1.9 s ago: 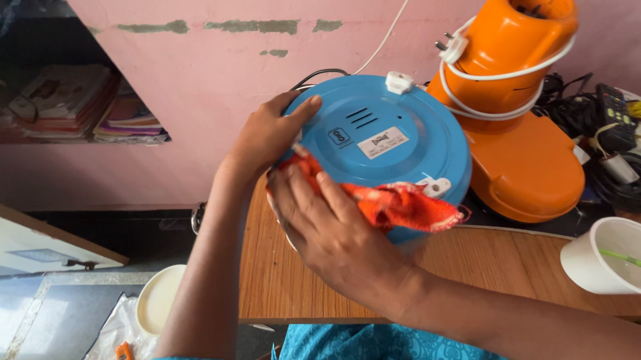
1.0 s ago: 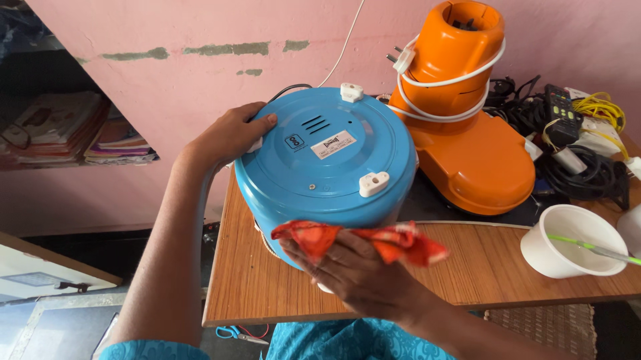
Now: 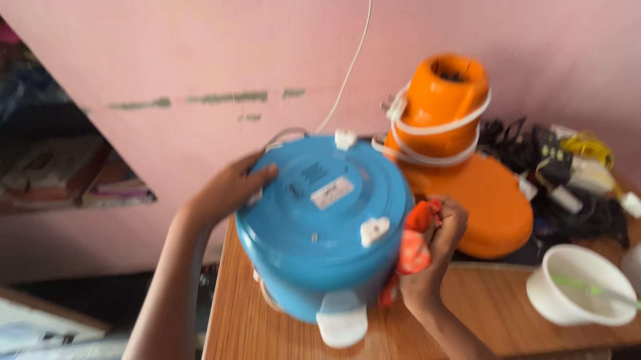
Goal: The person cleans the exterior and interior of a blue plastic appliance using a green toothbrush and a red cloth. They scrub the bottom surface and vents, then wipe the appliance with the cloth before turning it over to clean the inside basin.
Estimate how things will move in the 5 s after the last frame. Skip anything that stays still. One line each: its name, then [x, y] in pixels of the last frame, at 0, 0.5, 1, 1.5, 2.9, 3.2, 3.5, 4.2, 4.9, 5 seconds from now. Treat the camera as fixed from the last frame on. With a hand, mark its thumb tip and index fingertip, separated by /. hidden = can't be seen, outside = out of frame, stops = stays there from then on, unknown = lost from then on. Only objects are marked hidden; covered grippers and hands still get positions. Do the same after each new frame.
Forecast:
blue rice cooker body: [324, 222] [321, 226] [330, 236] [361, 240] [312, 231] [312, 225] [313, 223] [310, 205] [290, 187] [283, 186]
red cloth: [414, 245] [408, 261] [422, 257] hidden [393, 317] [449, 204] [364, 214] [370, 172] [394, 300] [405, 300]
left hand: [275, 169]/[268, 153] [225, 239]/[243, 221] [234, 252]/[252, 243] [258, 240]/[271, 220] [369, 287]/[341, 237] [375, 290]/[347, 246] [363, 262]/[355, 231] [356, 242]/[339, 217] [289, 157]/[255, 159] [284, 142]/[255, 143]
right hand: [401, 224]/[425, 214] [429, 222]/[402, 224] [423, 213]/[397, 213] [430, 203]/[404, 208] [401, 232]/[385, 236] [487, 175]/[459, 174] [373, 188]/[365, 151] [359, 127]/[341, 119] [396, 272]/[387, 257] [407, 270]/[396, 260]

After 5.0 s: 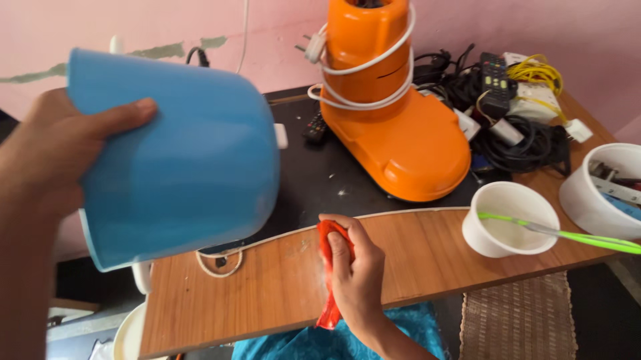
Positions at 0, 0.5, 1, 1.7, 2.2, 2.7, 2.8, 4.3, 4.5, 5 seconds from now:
blue rice cooker body: [175, 160] [150, 151] [136, 134] [205, 138] [226, 145] [160, 141] [149, 140] [205, 219] [220, 220] [219, 220]
red cloth: [330, 265] [402, 251] [407, 203] [413, 209] [414, 216] [425, 232] [422, 231] [252, 155] [198, 200] [179, 201]
left hand: [149, 109]/[134, 112] [122, 90]/[116, 102] [104, 70]/[107, 88] [198, 79]/[161, 59] [244, 98]/[204, 66] [156, 86]/[107, 67] [144, 88]/[97, 69] [112, 204]/[80, 181] [128, 226]/[116, 175] [122, 233]/[117, 171]
right hand: [332, 234]/[322, 224] [434, 190]/[415, 223] [425, 198]/[437, 139] [428, 156]/[408, 160] [429, 160]/[409, 165] [450, 162]/[424, 194] [449, 161]/[420, 186] [215, 83]/[226, 116] [174, 202]/[151, 168] [199, 208]/[193, 206]

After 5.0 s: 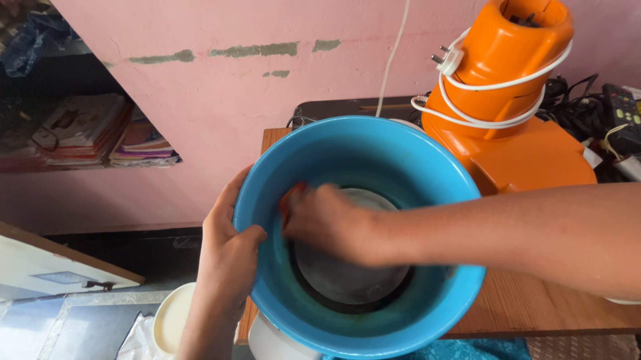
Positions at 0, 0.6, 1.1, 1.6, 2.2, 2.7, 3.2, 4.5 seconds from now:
blue rice cooker body: [359, 238] [358, 231] [360, 233] [362, 234] [363, 229] [356, 232] [357, 223] [370, 222]
red cloth: [291, 205] [291, 216] [287, 222] [286, 258] [281, 269] [430, 237] [301, 226] [353, 299]
left hand: [261, 236]/[257, 168] [261, 233]/[254, 169] [260, 233]/[255, 169] [259, 230]/[255, 167] [256, 209]/[254, 171] [251, 211]/[243, 172] [254, 207]/[258, 172] [259, 208]/[264, 178]
right hand: [312, 216]/[304, 213] [304, 237]/[309, 229] [306, 252]/[307, 236] [295, 260]/[302, 244] [291, 276]/[282, 266] [401, 221]/[404, 225] [303, 219]/[311, 200] [371, 293]/[357, 284]

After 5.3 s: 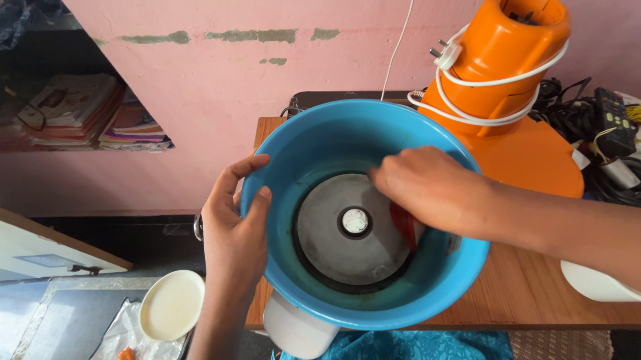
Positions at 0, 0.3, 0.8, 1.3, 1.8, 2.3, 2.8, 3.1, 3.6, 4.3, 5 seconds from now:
blue rice cooker body: [365, 215] [365, 225] [364, 219] [361, 222] [364, 222] [380, 236] [380, 236] [380, 236] [351, 213] [349, 207] [336, 209]
red cloth: [404, 224] [307, 97] [392, 140] [324, 143] [478, 219] [481, 246] [467, 207] [619, 96] [400, 90] [449, 132] [513, 299]
left hand: [265, 193]/[265, 163] [269, 207]/[258, 152] [265, 201]/[258, 146] [261, 201]/[253, 156] [262, 194]/[259, 155] [409, 230]/[378, 156] [385, 122]/[385, 145] [287, 75]/[317, 35] [377, 110]/[369, 106] [384, 109]/[370, 107] [384, 106]/[365, 99]
right hand: [393, 191]/[384, 183] [325, 145]/[321, 143] [401, 131]/[400, 120] [330, 144]/[290, 116] [513, 235]/[478, 185] [494, 252]/[527, 227] outside/[576, 163] outside/[635, 59] [385, 108]/[397, 82] [439, 145]/[451, 147] [521, 274]/[495, 269]

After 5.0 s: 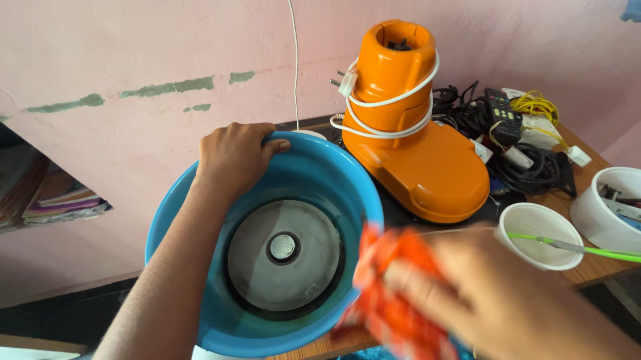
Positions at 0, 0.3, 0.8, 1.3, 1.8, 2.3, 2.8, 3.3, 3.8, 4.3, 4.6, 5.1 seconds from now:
blue rice cooker body: [265, 245] [267, 245] [273, 236] [275, 234] [275, 241] [278, 244] [278, 241] [264, 244] [277, 242] [276, 249] [271, 246] [273, 239]
red cloth: [401, 295] [318, 328] [311, 346] [318, 328] [292, 68] [274, 128] [309, 125] [375, 217] [383, 300] [379, 307] [341, 325] [374, 269]
left hand: [288, 143]/[273, 138] [285, 144]/[269, 141] [281, 140]/[263, 141] [278, 141]/[260, 142] [275, 144]/[257, 142] [279, 149]/[255, 150] [283, 145]/[258, 146] [278, 146]/[254, 151] [268, 148]/[234, 154] [251, 155]/[218, 159] [246, 153]/[224, 152] [224, 183]/[210, 168]
right hand: [401, 273]/[386, 272] [338, 319]/[327, 300] [320, 331]/[312, 317] [325, 337]/[327, 299] [300, 78]/[305, 53] [292, 130]/[276, 125] [319, 124]/[301, 117] [384, 244]/[364, 223] [361, 325]/[362, 294] outside/[354, 297] outside/[310, 351] [362, 312]/[347, 302]

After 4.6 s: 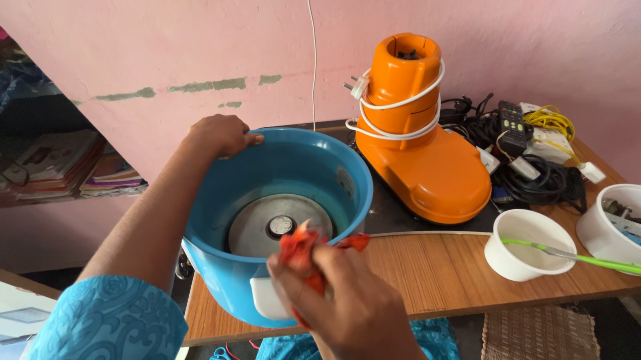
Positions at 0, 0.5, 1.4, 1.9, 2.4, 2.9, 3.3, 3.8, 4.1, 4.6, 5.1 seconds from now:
blue rice cooker body: [276, 222] [279, 218] [283, 166] [275, 164] [267, 168] [266, 165] [263, 172] [273, 152] [270, 160] [271, 153] [272, 150]
red cloth: [309, 262] [335, 214] [370, 174] [363, 175] [354, 184] [335, 176] [344, 189] [346, 192] [276, 224] [257, 220] [263, 223]
left hand: [262, 139]/[245, 138] [242, 163]/[232, 151] [208, 144]/[187, 95] [330, 222]/[347, 178] [318, 222]/[343, 175] [322, 219]/[322, 203] [334, 214]/[338, 184] [281, 159]/[284, 164] [287, 188]/[305, 169] [301, 176]/[297, 183] [304, 167]/[295, 180]
right hand: [297, 296]/[279, 273] [323, 249]/[307, 232] [375, 182]/[368, 148] [357, 161]/[368, 162] [352, 165]/[358, 155] [332, 184]/[335, 170] [348, 169]/[348, 151] [349, 165]/[360, 173] [267, 214]/[284, 208] [261, 230]/[255, 212] [277, 231]/[271, 216]

